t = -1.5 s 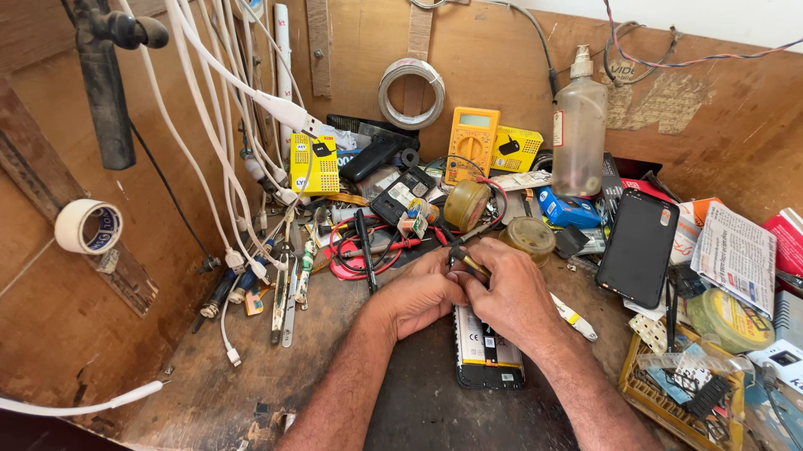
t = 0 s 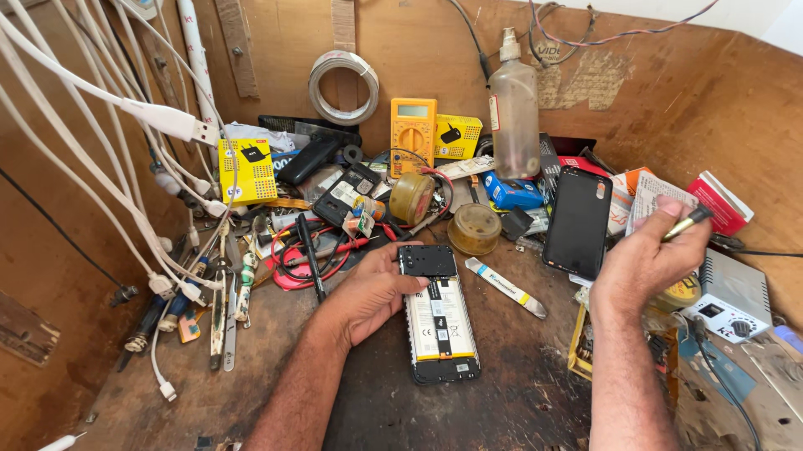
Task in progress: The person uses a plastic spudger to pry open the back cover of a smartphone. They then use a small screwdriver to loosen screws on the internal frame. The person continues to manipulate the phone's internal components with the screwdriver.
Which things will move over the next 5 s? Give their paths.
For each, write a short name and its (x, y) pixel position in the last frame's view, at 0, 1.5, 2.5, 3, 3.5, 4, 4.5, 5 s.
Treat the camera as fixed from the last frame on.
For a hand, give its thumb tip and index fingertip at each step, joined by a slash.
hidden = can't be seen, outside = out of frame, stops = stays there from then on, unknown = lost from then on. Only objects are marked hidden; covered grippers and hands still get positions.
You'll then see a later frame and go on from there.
small yellow screwdriver with black cap: (679, 227) (494, 213) (457, 220) stops
right hand: (676, 204)/(666, 203) (484, 215)/(495, 199) (447, 225)/(473, 182) (448, 232)/(466, 180) (445, 226)/(460, 182) (438, 231)/(456, 183) stops

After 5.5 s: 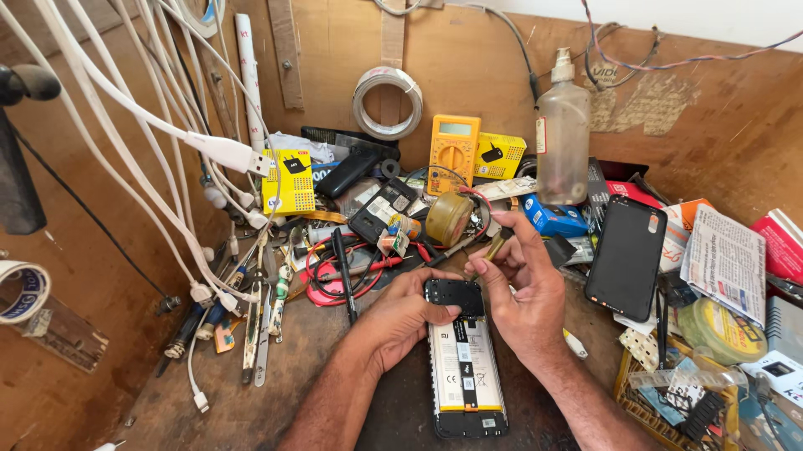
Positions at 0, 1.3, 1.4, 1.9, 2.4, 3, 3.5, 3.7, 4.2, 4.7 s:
right hand: (477, 262)/(500, 210) (477, 258)/(505, 207) (477, 262)/(499, 209) (469, 265)/(492, 210) (483, 267)/(504, 216) (475, 265)/(508, 211) (474, 265)/(503, 212) (482, 266)/(503, 214) (469, 267)/(500, 214) (484, 268)/(515, 215)

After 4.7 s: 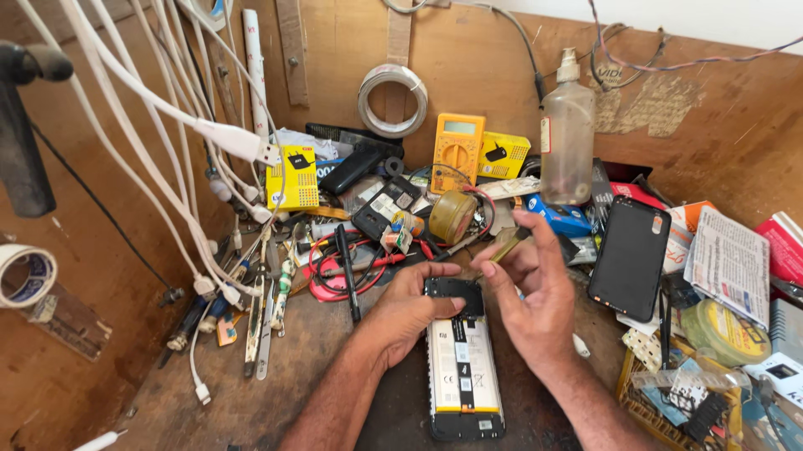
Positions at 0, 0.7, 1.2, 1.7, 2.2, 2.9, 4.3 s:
small yellow screwdriver with black cap: (503, 252) (495, 251) (497, 243) (493, 227) (498, 236) (496, 238) (523, 232)
opened smartphone with exposed battery: (462, 357) (459, 356) (461, 353) (468, 343) stops
right hand: (486, 267)/(519, 215) (502, 247)/(502, 235) (495, 247)/(514, 204) (481, 236)/(502, 195) (489, 233)/(511, 192) (489, 234)/(511, 195) (513, 236)/(553, 185)

